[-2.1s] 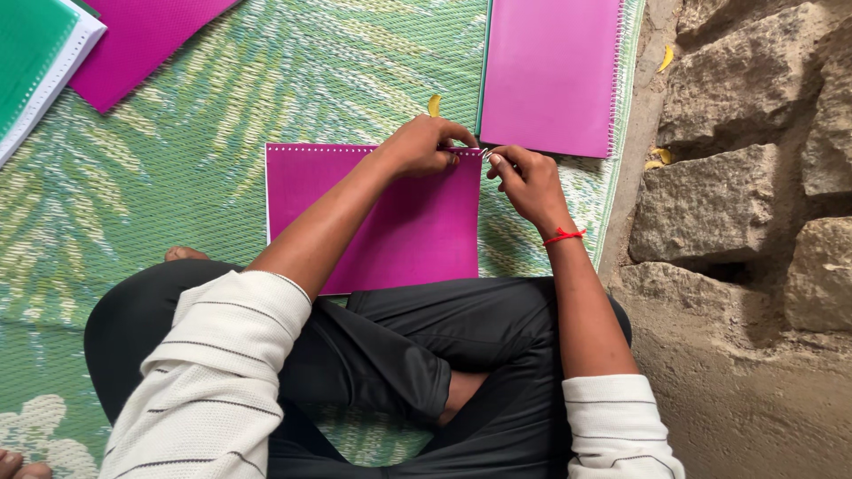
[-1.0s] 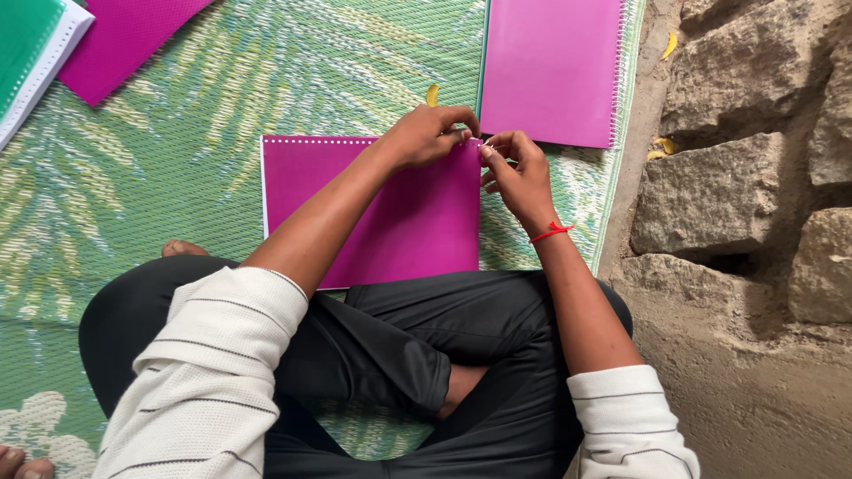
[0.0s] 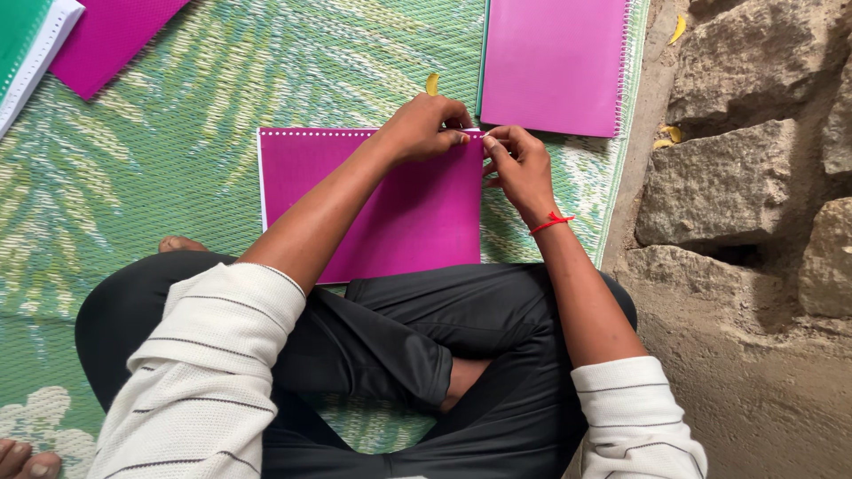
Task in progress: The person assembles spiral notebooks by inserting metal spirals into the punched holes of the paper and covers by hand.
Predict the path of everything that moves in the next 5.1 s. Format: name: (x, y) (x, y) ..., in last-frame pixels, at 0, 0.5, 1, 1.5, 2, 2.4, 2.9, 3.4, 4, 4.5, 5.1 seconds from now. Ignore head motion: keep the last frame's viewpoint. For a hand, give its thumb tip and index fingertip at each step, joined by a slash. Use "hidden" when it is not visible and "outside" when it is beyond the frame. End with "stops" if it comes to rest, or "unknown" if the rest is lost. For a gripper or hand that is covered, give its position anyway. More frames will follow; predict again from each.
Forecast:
right hand: (487, 141)/(485, 138) (486, 141)/(482, 143) (476, 145)/(479, 143) (479, 139)/(470, 146) (475, 151)/(479, 142) (473, 151)/(476, 148) (479, 145)/(478, 144) (476, 146)/(477, 138) (474, 141)/(475, 137) (473, 143)/(470, 139) (472, 153)/(479, 137)

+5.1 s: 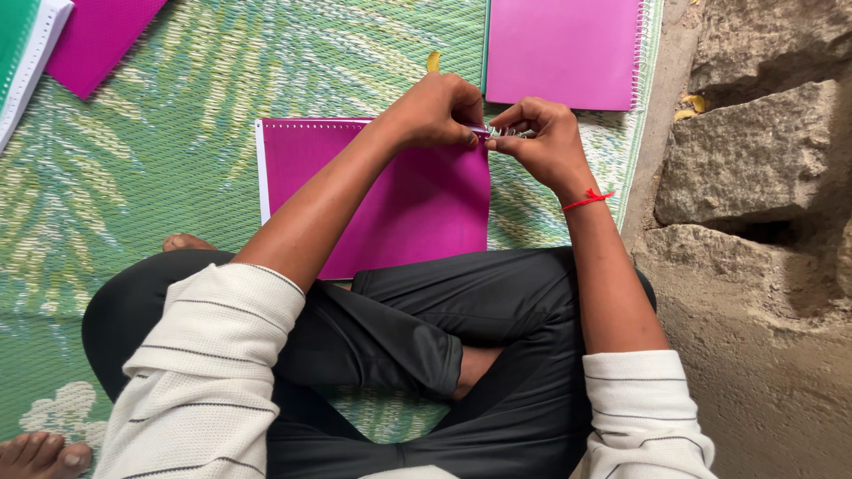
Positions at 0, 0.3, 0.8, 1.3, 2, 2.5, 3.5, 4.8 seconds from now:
left hand: (472, 140)/(472, 128) (483, 130)/(472, 127) (446, 140)/(434, 120) (467, 124)/(465, 118) (483, 106)/(489, 102) (473, 116)/(481, 110) (471, 117)/(476, 109) (473, 123)/(463, 128)
right hand: (490, 145)/(497, 127) (491, 130)/(490, 127) (503, 112)/(498, 116) (501, 110)/(497, 112) (499, 115)/(493, 120) (495, 121)/(494, 112) (499, 116)/(494, 118) (501, 131)/(494, 138)

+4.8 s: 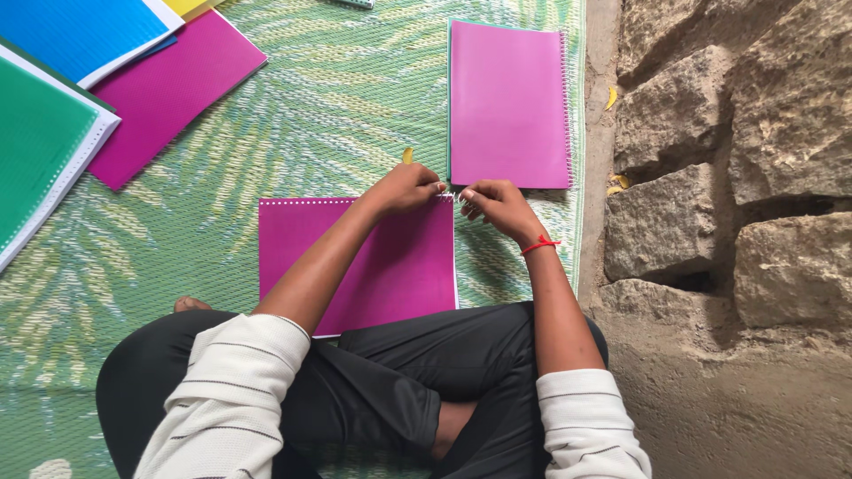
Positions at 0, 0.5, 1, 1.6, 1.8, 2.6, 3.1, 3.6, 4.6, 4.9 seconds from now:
left hand: (443, 187)/(435, 192) (438, 186)/(445, 186) (437, 189)/(444, 185) (433, 197)/(441, 187) (435, 201)/(439, 185) (435, 196)/(433, 188) (431, 199)/(436, 185) (427, 210)/(433, 184) (432, 189)/(424, 191) (428, 196)/(425, 193)

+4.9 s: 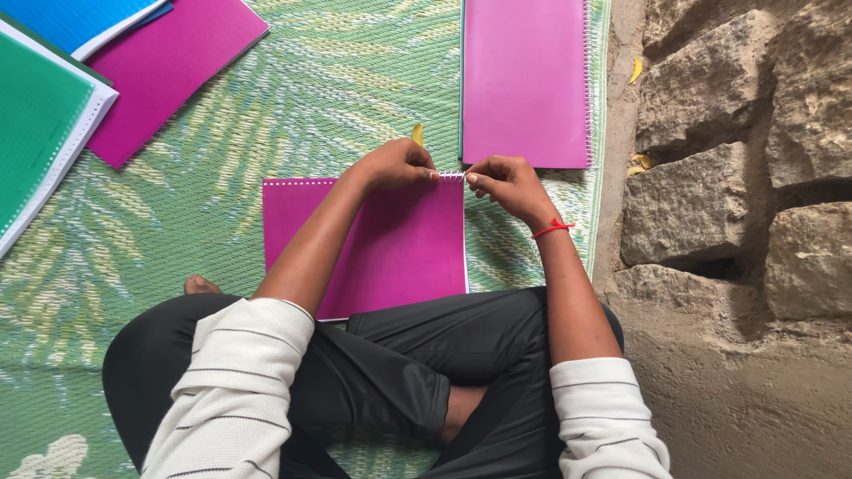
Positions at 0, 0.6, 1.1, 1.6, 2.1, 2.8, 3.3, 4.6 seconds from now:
left hand: (435, 178)/(432, 175) (434, 184)/(426, 170) (444, 163)/(422, 180) (436, 164)/(419, 179) (433, 180)/(424, 179) (441, 163)/(413, 180) (434, 175)/(421, 179) (437, 166)/(413, 177)

